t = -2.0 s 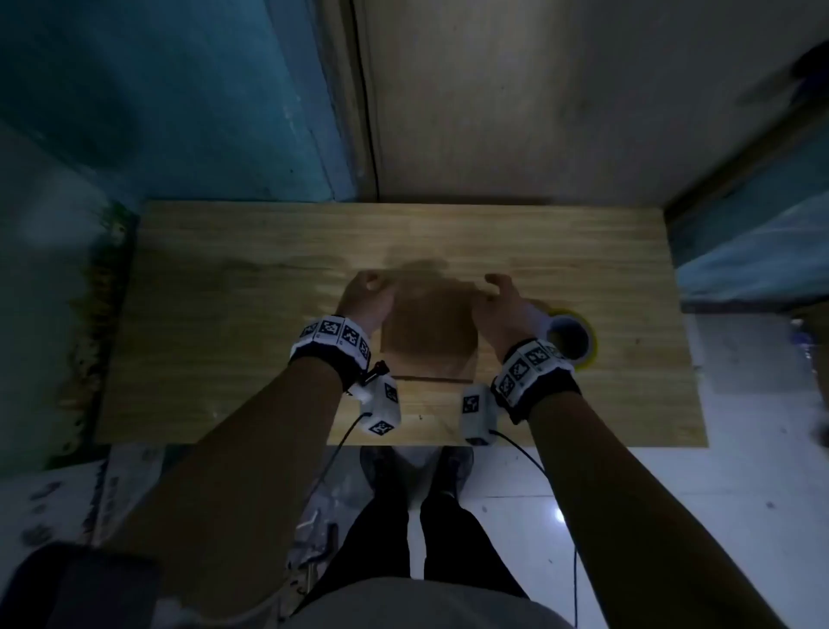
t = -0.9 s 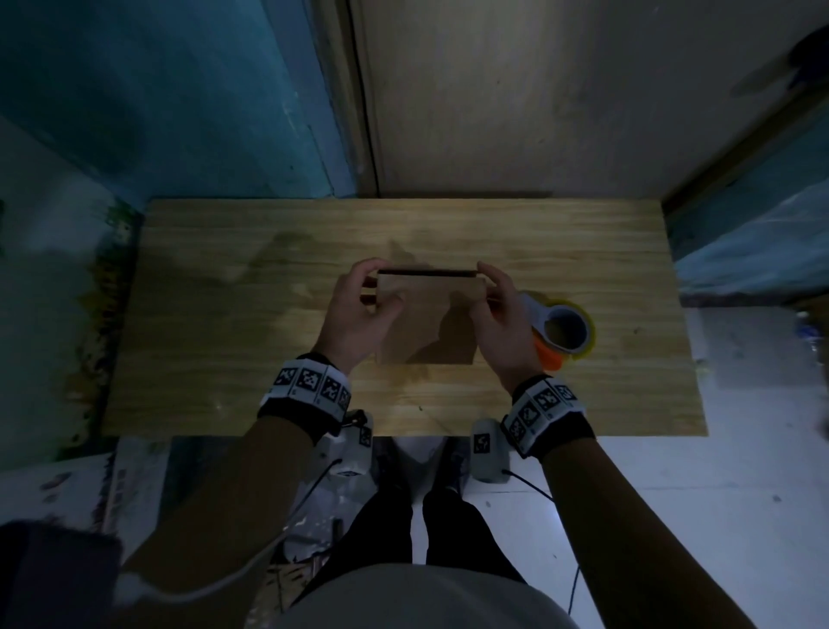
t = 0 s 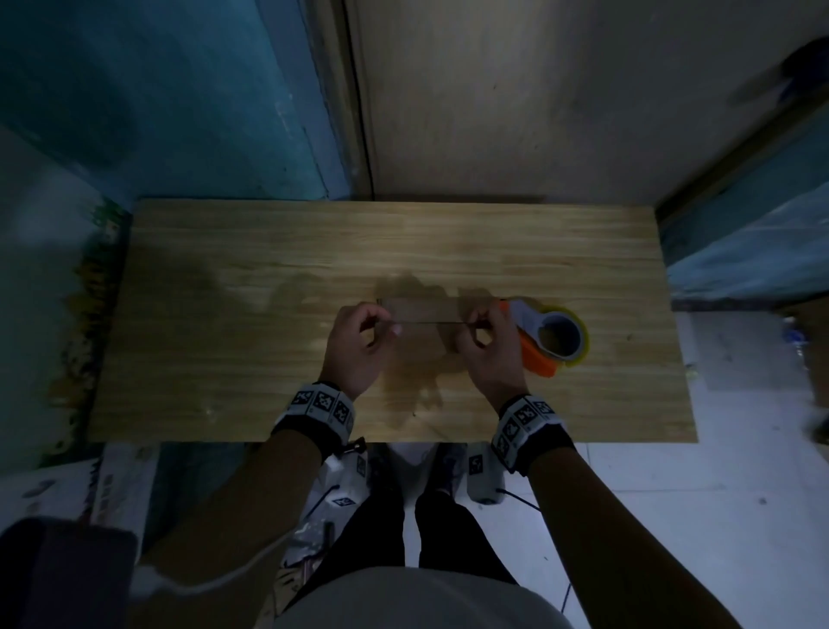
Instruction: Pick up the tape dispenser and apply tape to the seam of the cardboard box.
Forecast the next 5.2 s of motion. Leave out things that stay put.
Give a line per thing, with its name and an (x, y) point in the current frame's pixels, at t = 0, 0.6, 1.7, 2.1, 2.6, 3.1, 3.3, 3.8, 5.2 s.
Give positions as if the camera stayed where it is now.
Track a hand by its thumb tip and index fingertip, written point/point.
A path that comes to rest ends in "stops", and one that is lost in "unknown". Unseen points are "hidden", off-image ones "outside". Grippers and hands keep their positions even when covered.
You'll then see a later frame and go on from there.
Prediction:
small brown cardboard box: (425, 328) (429, 339) (431, 344) (418, 353) (416, 355) (417, 354) (417, 354) (408, 357) (405, 360)
orange tape dispenser with tape roll: (547, 335) (530, 330) (434, 297) (401, 323) (397, 323) (398, 323) (396, 324) (386, 328) (383, 333)
left hand: (396, 325)/(389, 322) (399, 341)/(389, 339) (396, 342)/(389, 335) (393, 345)/(382, 329) (356, 333)/(370, 332) (377, 340)/(381, 342) (368, 335)/(375, 342) (369, 344)/(371, 346) (365, 351)/(374, 335)
right hand: (463, 333)/(471, 330) (515, 336)/(544, 334) (448, 286)/(463, 302) (405, 305)/(440, 320) (402, 303)/(440, 319) (401, 304)/(439, 320) (398, 304)/(435, 319) (389, 304)/(433, 320) (382, 306)/(421, 318)

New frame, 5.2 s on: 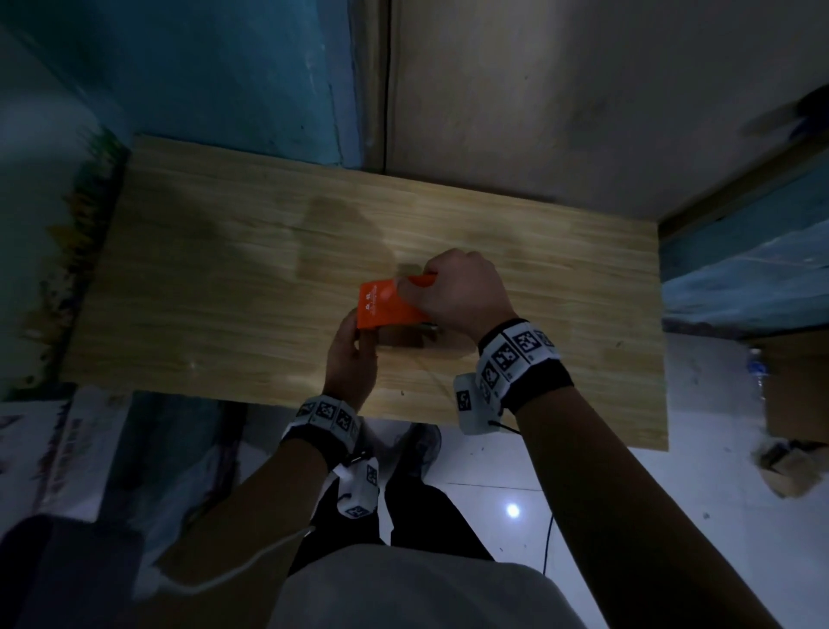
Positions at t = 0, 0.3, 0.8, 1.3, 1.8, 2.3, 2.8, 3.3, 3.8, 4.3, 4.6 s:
small brown cardboard box: (404, 337) (410, 337) (418, 336) (417, 337) (426, 337) (442, 341) (442, 339) (432, 333) stops
orange tape dispenser with tape roll: (396, 302) (398, 303) (398, 302) (396, 301) (408, 301) (433, 305) (434, 304) (411, 293) (412, 293) (425, 296) (424, 294)
left hand: (367, 322)/(376, 309) (377, 331)/(392, 323) (389, 323)/(388, 326) (387, 326)/(390, 336) (399, 328)/(389, 313) (400, 326)/(396, 311) (401, 324)/(393, 298) (390, 324)/(388, 311) (385, 312)/(383, 305) (388, 315)/(380, 294) (388, 311)/(383, 289)
right hand: (393, 278)/(431, 296) (396, 278)/(434, 300) (397, 276)/(432, 298) (394, 277)/(433, 299) (397, 281)/(439, 294) (427, 288)/(462, 304) (430, 281)/(463, 303) (408, 272)/(446, 294) (406, 272)/(442, 292) (418, 276)/(456, 295) (424, 272)/(458, 299)

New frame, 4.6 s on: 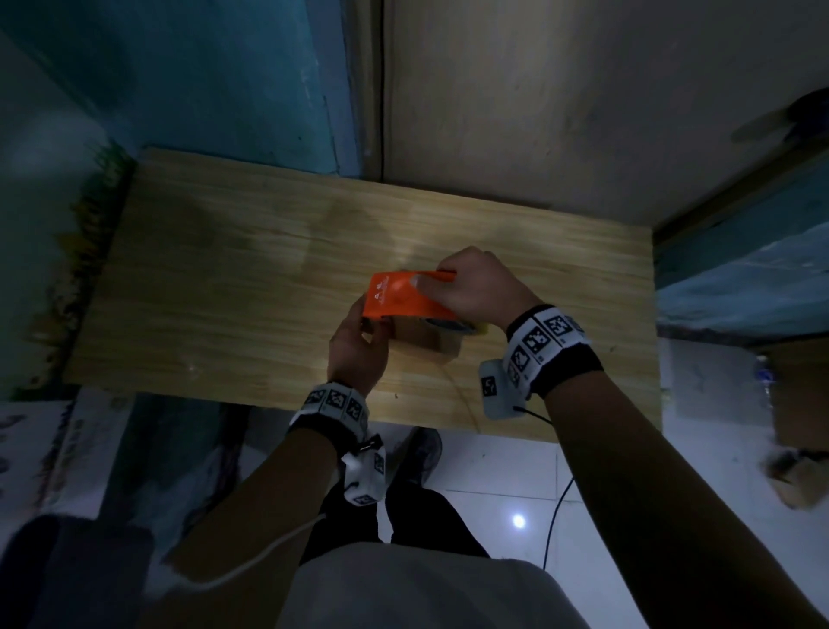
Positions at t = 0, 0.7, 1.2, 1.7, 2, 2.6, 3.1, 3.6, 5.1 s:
small brown cardboard box: (420, 335) (423, 320) (424, 321) (431, 247) stops
orange tape dispenser with tape roll: (412, 297) (402, 247) (432, 267) (428, 272) (441, 293) (447, 316) (447, 318) (444, 322) (437, 328)
left hand: (379, 314)/(375, 293) (380, 302)/(375, 299) (392, 293)/(375, 267) (356, 235)/(393, 265) (373, 265)/(390, 285) (395, 281)/(390, 314) (392, 291)/(386, 312) (380, 291)/(378, 329) (385, 300)/(376, 298)
right hand: (412, 275)/(445, 302) (409, 215)/(432, 252) (448, 235)/(455, 269) (447, 244)/(444, 265) (453, 268)/(458, 292) (432, 302)/(457, 323) (426, 305)/(463, 314) (432, 305)/(457, 322) (416, 305)/(442, 315)

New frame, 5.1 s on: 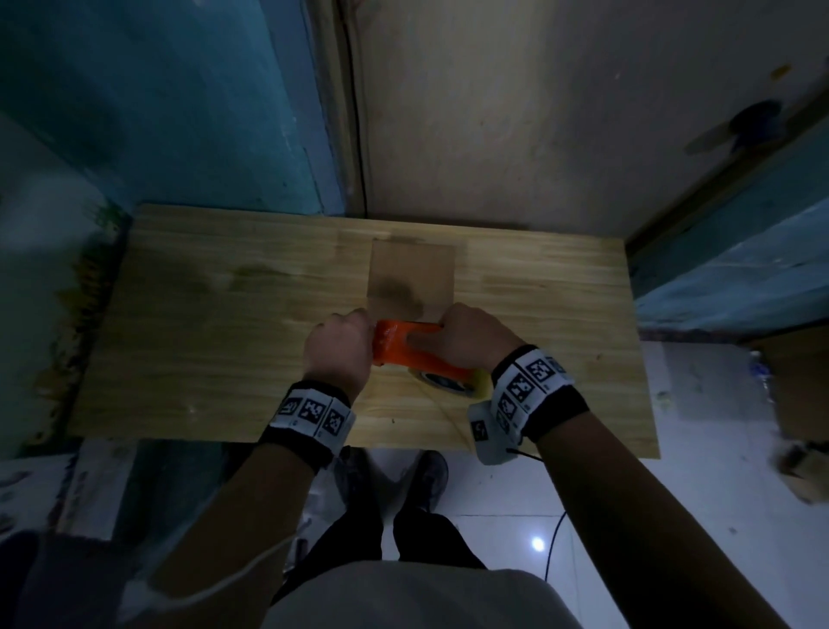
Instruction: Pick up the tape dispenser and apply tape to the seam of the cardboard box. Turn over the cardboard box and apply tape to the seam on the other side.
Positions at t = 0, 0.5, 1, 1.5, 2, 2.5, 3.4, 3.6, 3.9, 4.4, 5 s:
small brown cardboard box: (411, 280) (411, 280) (411, 280) (411, 280) (411, 280) (411, 280) (414, 285) (415, 297) (416, 313) (419, 332) (420, 340)
orange tape dispenser with tape roll: (424, 351) (414, 353) (412, 357) (449, 354) (451, 353) (455, 350) (497, 314) (519, 298) (496, 302) (480, 332) (444, 308)
left hand: (373, 329)/(364, 328) (367, 340)/(367, 333) (368, 324)/(357, 325) (201, 319)/(182, 347) (188, 314)/(156, 343) (322, 262)/(313, 258) (408, 323)/(370, 262) (398, 330)/(373, 267) (404, 334)/(378, 286) (410, 351)/(395, 306) (401, 323)/(394, 319)
right hand: (401, 331)/(427, 339) (395, 335)/(434, 337) (402, 338)/(437, 346) (433, 328)/(475, 343) (436, 329)/(476, 342) (442, 323)/(477, 348) (491, 280)/(508, 328) (519, 264)/(523, 304) (495, 274)/(503, 314) (477, 306)/(489, 343) (429, 289)/(464, 311)

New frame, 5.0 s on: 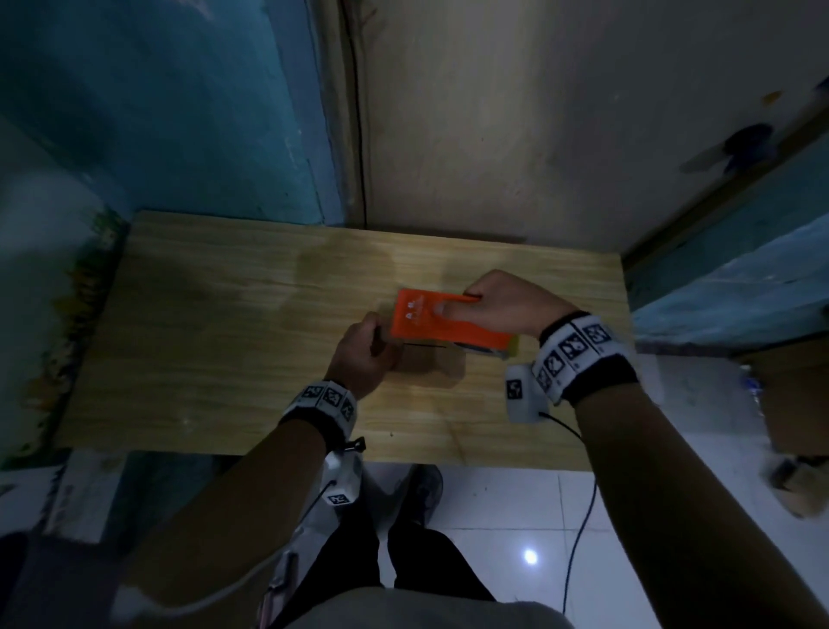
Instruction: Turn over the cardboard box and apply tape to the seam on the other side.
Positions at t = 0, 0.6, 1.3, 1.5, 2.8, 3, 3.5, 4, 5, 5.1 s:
small brown cardboard box: (424, 355) (415, 362) (419, 360) (418, 360) (425, 366) (426, 366) (439, 368) (435, 364) (420, 361) (420, 362)
orange tape dispenser with tape roll: (447, 323) (427, 328) (431, 327) (431, 328) (437, 333) (443, 334) (468, 334) (452, 333) (426, 328) (426, 329)
left hand: (403, 337)/(395, 332) (373, 327)/(391, 337) (383, 324)/(385, 326) (381, 321)/(386, 323) (394, 332)/(395, 335) (394, 335)/(400, 339) (407, 325)/(410, 340) (393, 326)/(399, 340) (365, 335)/(371, 349) (365, 335)/(371, 349)
right hand: (433, 304)/(466, 326) (409, 312)/(443, 329) (414, 309)/(446, 330) (416, 309)/(448, 329) (420, 314)/(455, 334) (428, 309)/(463, 329) (456, 319)/(496, 338) (438, 317)/(479, 332) (410, 310)/(453, 318) (408, 310)/(453, 316)

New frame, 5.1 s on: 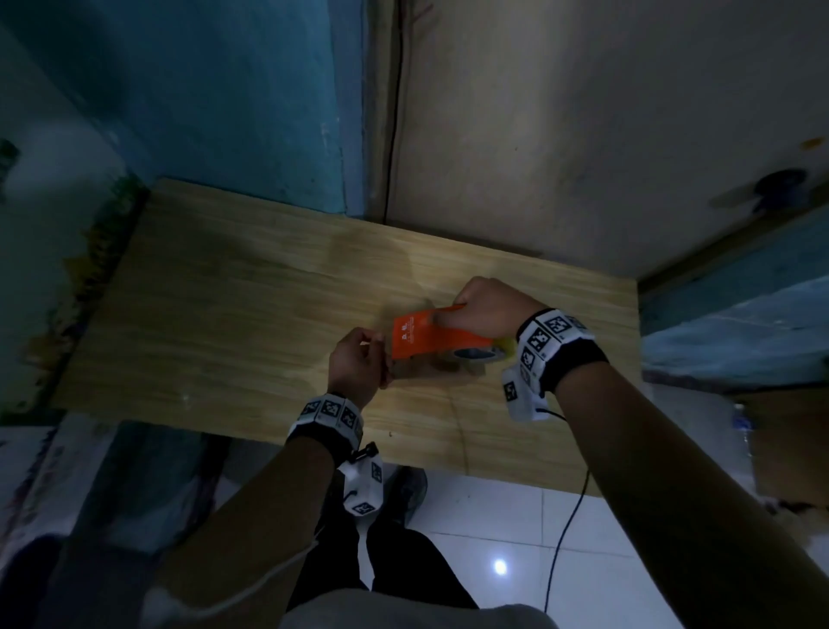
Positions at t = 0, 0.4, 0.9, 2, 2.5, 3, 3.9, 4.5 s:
small brown cardboard box: (433, 367) (432, 366) (432, 365) (429, 368) (432, 369) (445, 374) (448, 377) (458, 375)
orange tape dispenser with tape roll: (443, 335) (437, 335) (434, 335) (435, 339) (436, 341) (444, 344) (461, 345) (463, 345)
left hand: (379, 333)/(383, 348) (379, 338)/(384, 352) (382, 337)/(385, 348) (379, 354)/(389, 353) (381, 334)/(395, 328) (406, 340)/(415, 329) (409, 338)/(416, 330) (410, 341)/(420, 340)
right hand: (428, 314)/(472, 325) (421, 317)/(460, 333) (415, 316)/(456, 328) (415, 320)/(458, 327) (418, 318)/(460, 327) (426, 321)/(467, 326) (445, 330)/(488, 337) (448, 325)/(495, 331)

